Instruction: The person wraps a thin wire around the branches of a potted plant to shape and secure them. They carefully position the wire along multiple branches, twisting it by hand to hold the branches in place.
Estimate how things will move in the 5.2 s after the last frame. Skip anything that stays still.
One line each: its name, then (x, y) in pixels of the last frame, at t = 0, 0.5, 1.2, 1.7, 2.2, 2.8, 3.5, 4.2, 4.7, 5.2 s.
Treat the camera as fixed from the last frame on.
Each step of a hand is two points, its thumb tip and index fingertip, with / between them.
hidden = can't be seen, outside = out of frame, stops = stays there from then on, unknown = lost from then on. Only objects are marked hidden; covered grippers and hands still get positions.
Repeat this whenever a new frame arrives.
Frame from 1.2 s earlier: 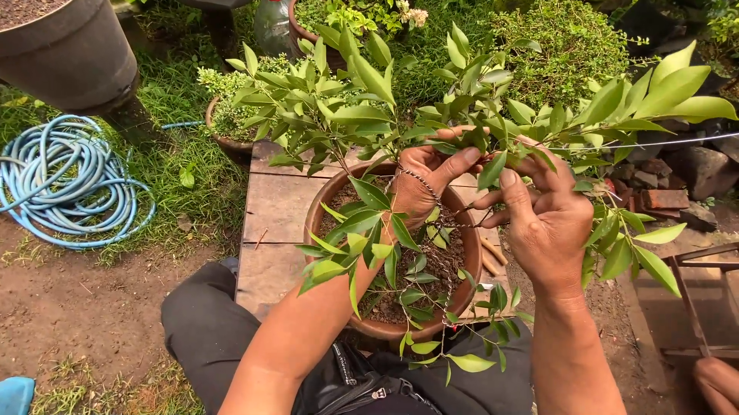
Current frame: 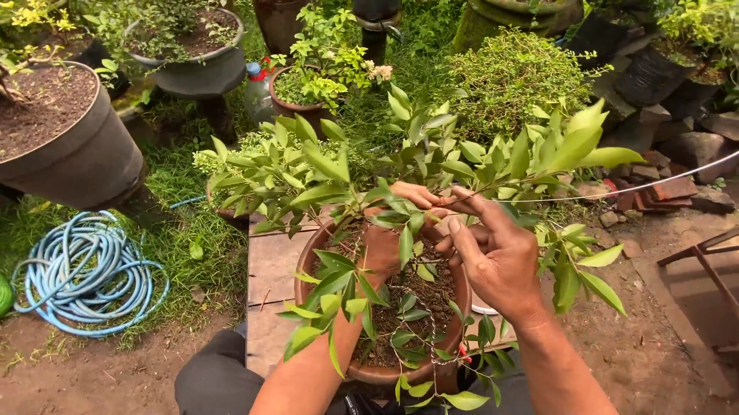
thin silver wire: (618, 193) (593, 179) (601, 146) (591, 56) (609, 124) (464, 199) (597, 139) (599, 204) (598, 223) (595, 176)
leafy bonsai plant in terracotta pot: (404, 225) (397, 217) (380, 220) (382, 216) (382, 223) (381, 221) stops
left hand: (448, 212)/(432, 204) (447, 204)/(434, 201) (431, 205)/(420, 203) (442, 211)/(433, 202) (440, 215)/(428, 197) (422, 202)/(412, 190) (422, 201)/(411, 188) (420, 210)/(419, 200) (420, 202)/(420, 192) (428, 204)/(424, 194)
right hand: (455, 224)/(458, 189) (485, 225)/(481, 214) (486, 178)/(466, 167) (480, 195)/(449, 187) (462, 202)/(449, 203) (483, 212)/(459, 204) (481, 209)/(456, 183) (499, 199)/(462, 193) (479, 211)/(452, 206) (446, 175)/(442, 181)

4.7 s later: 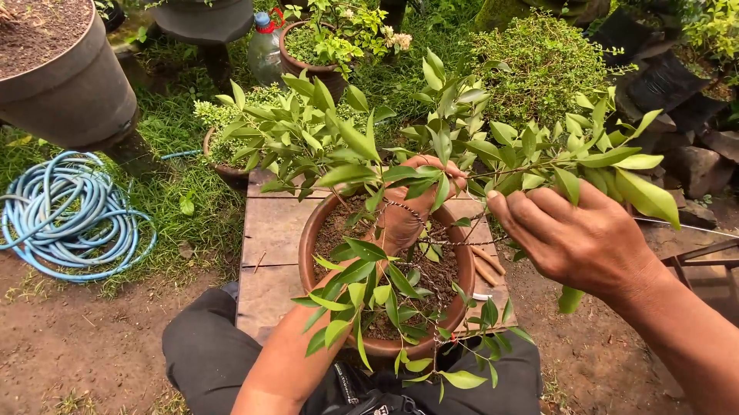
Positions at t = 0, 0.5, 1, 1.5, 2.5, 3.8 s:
thin silver wire: (652, 221) (663, 171) (678, 147) (671, 139) (664, 147) (636, 101)
left hand: (454, 182)/(453, 172) (460, 185)/(456, 175) (463, 183)/(450, 159) (467, 185)/(455, 158) (468, 192)/(452, 153) (459, 178)/(442, 148)
right hand: (519, 197)/(492, 189) (492, 156)/(489, 161) (493, 162)/(483, 157) (493, 149)/(494, 153) (497, 169)/(502, 181) (519, 187)/(496, 168)

